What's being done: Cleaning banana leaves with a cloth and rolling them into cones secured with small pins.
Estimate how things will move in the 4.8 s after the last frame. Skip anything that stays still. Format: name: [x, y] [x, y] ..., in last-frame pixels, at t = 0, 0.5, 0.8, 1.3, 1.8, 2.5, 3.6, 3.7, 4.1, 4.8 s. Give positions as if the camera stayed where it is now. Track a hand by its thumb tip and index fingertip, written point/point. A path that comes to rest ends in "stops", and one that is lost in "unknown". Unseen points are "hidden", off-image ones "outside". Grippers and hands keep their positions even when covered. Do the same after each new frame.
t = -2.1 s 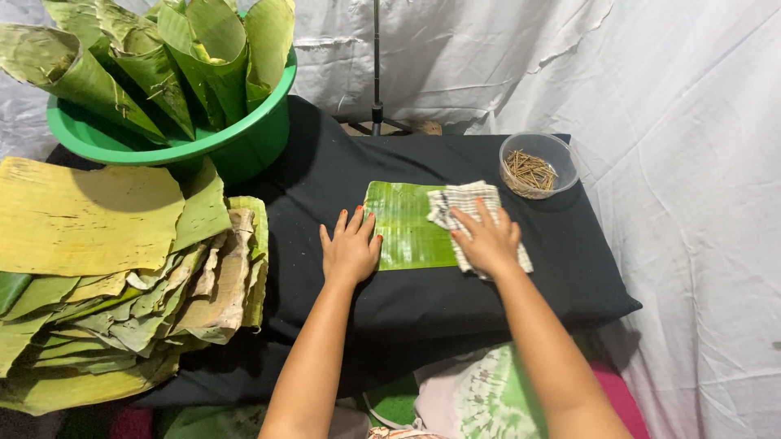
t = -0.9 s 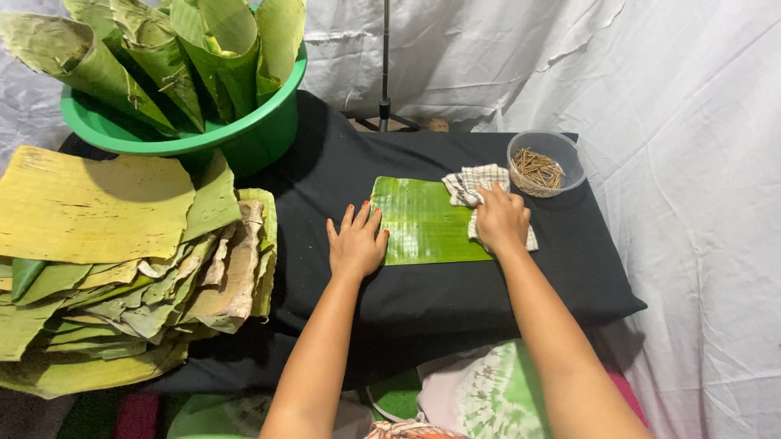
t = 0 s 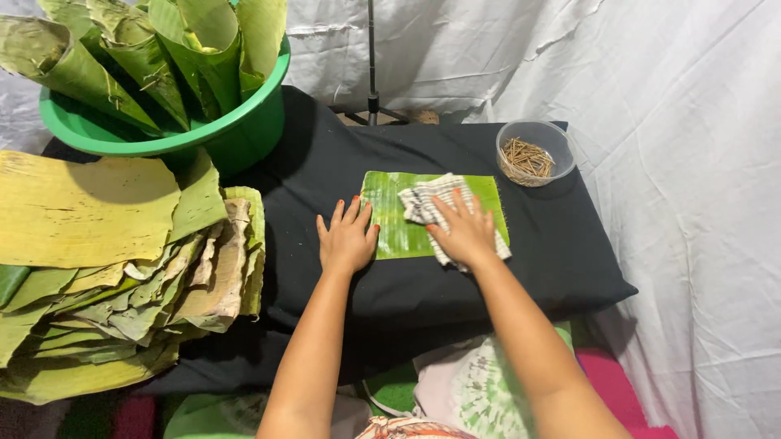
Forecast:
white checkered cloth: [449, 212] [507, 222] [526, 218] [461, 205] [559, 225] [573, 237] stops
glossy green banana leaf piece: [421, 226] [421, 226] [421, 226] [421, 226] [421, 226] [437, 222] [427, 218] [426, 217] [423, 221] [426, 184]
left hand: [373, 226]/[368, 208] [374, 228]/[369, 209] [375, 228]/[369, 210] [377, 229]/[373, 211] [376, 227]/[371, 208] [370, 266]/[371, 237] [372, 262]/[364, 235] [362, 259]/[361, 236] [341, 238]/[349, 229] [342, 156]/[344, 151]
right hand: [430, 227]/[434, 202] [512, 229]/[508, 210] [528, 229]/[531, 206] [444, 216]/[445, 195] [550, 226]/[551, 208] [504, 254]/[505, 230] [506, 238]/[498, 232] [506, 237]/[500, 232] [516, 218]/[511, 215] [502, 147]/[501, 142]

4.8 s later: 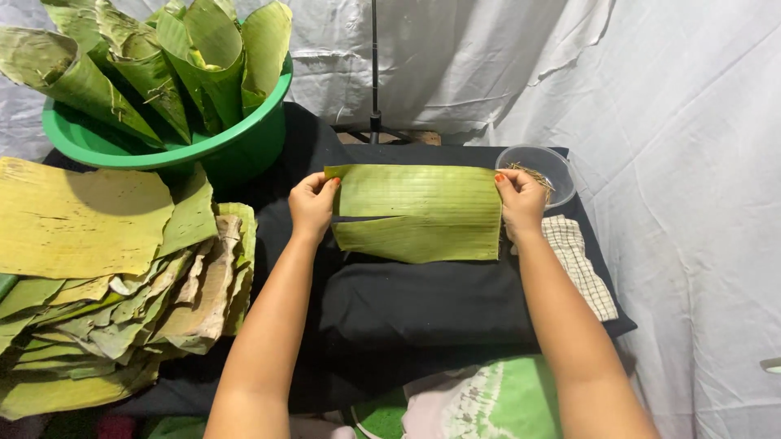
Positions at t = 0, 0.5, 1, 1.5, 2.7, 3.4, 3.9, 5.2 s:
glossy green banana leaf piece: [416, 213] [406, 219] [405, 223] [405, 225] [395, 224] [389, 224] [391, 228] [404, 239]
left hand: [338, 181]/[339, 176] [335, 194]/[337, 187] [335, 209]/[323, 193] [335, 243]/[312, 217] [337, 255]/[328, 244] [380, 256]/[362, 235] [364, 256]/[351, 234] [354, 238]/[365, 214]
right hand: [497, 176]/[496, 172] [476, 204]/[477, 190] [475, 210]/[470, 209] [474, 212]/[464, 213] [468, 210]/[465, 207] [467, 220]/[461, 216] [463, 223]/[457, 212] [467, 217]/[462, 209]

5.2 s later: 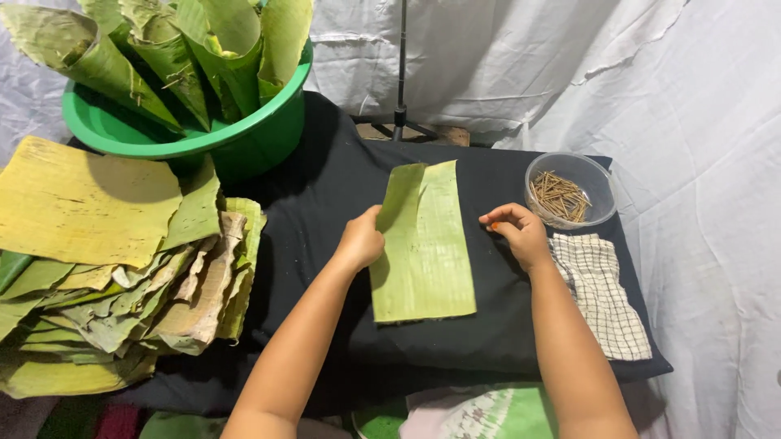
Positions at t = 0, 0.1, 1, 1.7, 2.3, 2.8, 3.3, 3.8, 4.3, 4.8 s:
glossy green banana leaf piece: [423, 244] [420, 243] [423, 245] [424, 243] [427, 237] [422, 220] [421, 211] [433, 213] stops
left hand: [371, 236]/[385, 211] [370, 230]/[383, 206] [384, 233]/[406, 211] [386, 250]/[397, 211] [395, 294]/[407, 286] [370, 224]/[382, 197] [423, 259]/[436, 257] [420, 256]/[418, 200] [410, 253]/[411, 202] [407, 255]/[410, 205]
right hand: [494, 225]/[489, 216] [496, 221]/[491, 214] [483, 182]/[448, 176] [480, 187]/[440, 198] [483, 190]/[445, 203] [464, 213]/[449, 215] [453, 215]/[454, 217] [450, 224]/[458, 229] [461, 214]/[462, 229] [460, 204]/[468, 189]

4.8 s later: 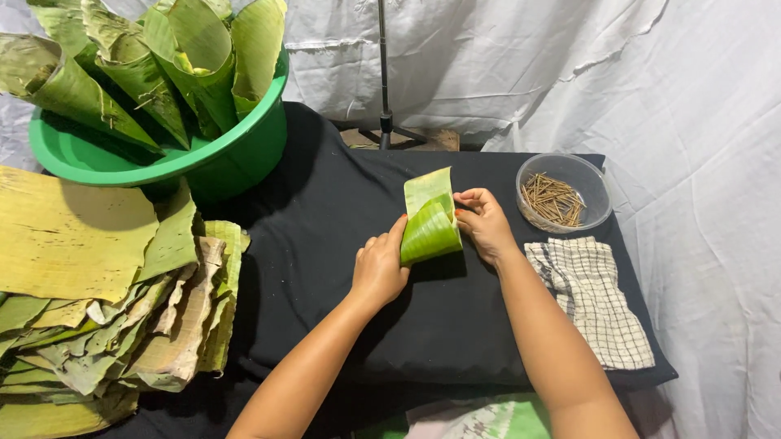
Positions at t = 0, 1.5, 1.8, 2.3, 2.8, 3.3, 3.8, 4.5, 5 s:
glossy green banana leaf piece: [430, 224] [440, 245] [441, 245] [442, 253] [442, 254] [443, 259] [438, 255] stops
left hand: [402, 268]/[403, 217] [422, 287]/[427, 236] [419, 288]/[428, 236] [423, 291]/[429, 242] [424, 296]/[430, 243] [425, 302]/[433, 249] [415, 292]/[422, 239] [416, 284]/[418, 230] [410, 287]/[420, 231]
right hand: [454, 212]/[462, 196] [454, 213]/[471, 182] [471, 207]/[483, 168] [480, 209]/[451, 186] [480, 181]/[456, 193] [472, 189]/[441, 192] [463, 208]/[448, 226] [492, 202]/[438, 209] [482, 200]/[453, 224]

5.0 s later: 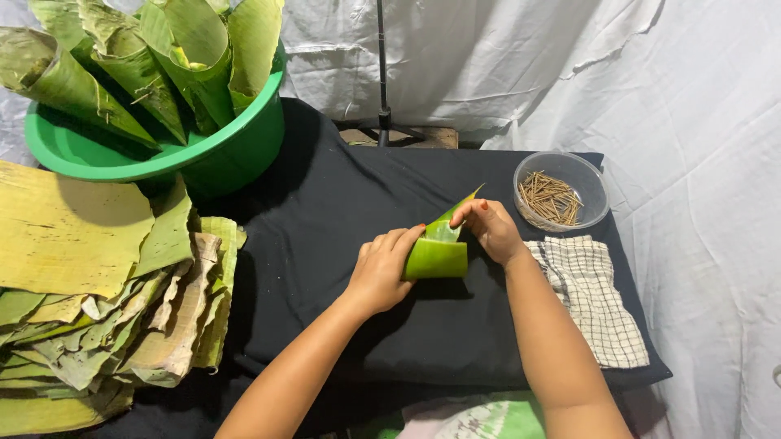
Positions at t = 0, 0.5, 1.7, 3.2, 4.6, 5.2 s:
glossy green banana leaf piece: [438, 250] [433, 236] [447, 252] [446, 238] [415, 175] [449, 153]
left hand: [410, 283]/[420, 227] [418, 273]/[405, 216] [431, 298]/[446, 266] [429, 242]/[442, 231] [424, 182]/[425, 176] [455, 199]/[456, 186]
right hand: [482, 197]/[453, 221] [489, 208]/[464, 234] [513, 212]/[469, 232] [456, 206]/[469, 201] [440, 229]/[434, 221] [454, 206]/[452, 200]

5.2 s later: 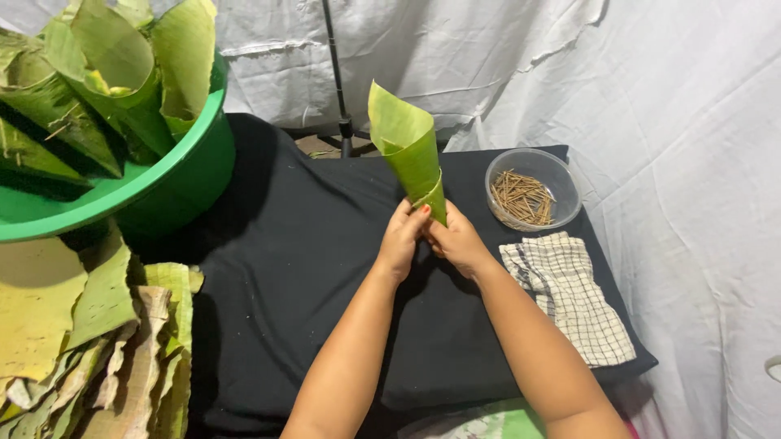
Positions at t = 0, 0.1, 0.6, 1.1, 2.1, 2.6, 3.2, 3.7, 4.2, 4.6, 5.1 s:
glossy green banana leaf piece: [412, 159] [412, 157] [397, 163] [451, 172] [462, 169] [451, 166] [450, 165] [446, 166] [456, 163] [453, 163] [461, 155]
small wooden pin: hidden hidden hidden hidden hidden [502, 186] [545, 178] [513, 191] [479, 205] [477, 204] [472, 201]
left hand: [423, 207]/[423, 193] [426, 208]/[431, 199] [413, 206]/[419, 199] [454, 205]/[461, 201] [468, 206]/[475, 199] [456, 201]/[463, 195] [455, 202]/[461, 196] [453, 201]/[460, 194] [453, 202]/[456, 190] [451, 201]/[450, 185] [453, 200]/[442, 178]
right hand: [422, 216]/[420, 209] [421, 219]/[417, 200] [443, 226]/[440, 215] [548, 176]/[542, 168] [542, 170]/[543, 174] [505, 186]/[503, 175] [550, 169]/[553, 169] [512, 189]/[516, 166] [488, 203]/[479, 204] [488, 207]/[483, 202] [484, 204]/[476, 202]

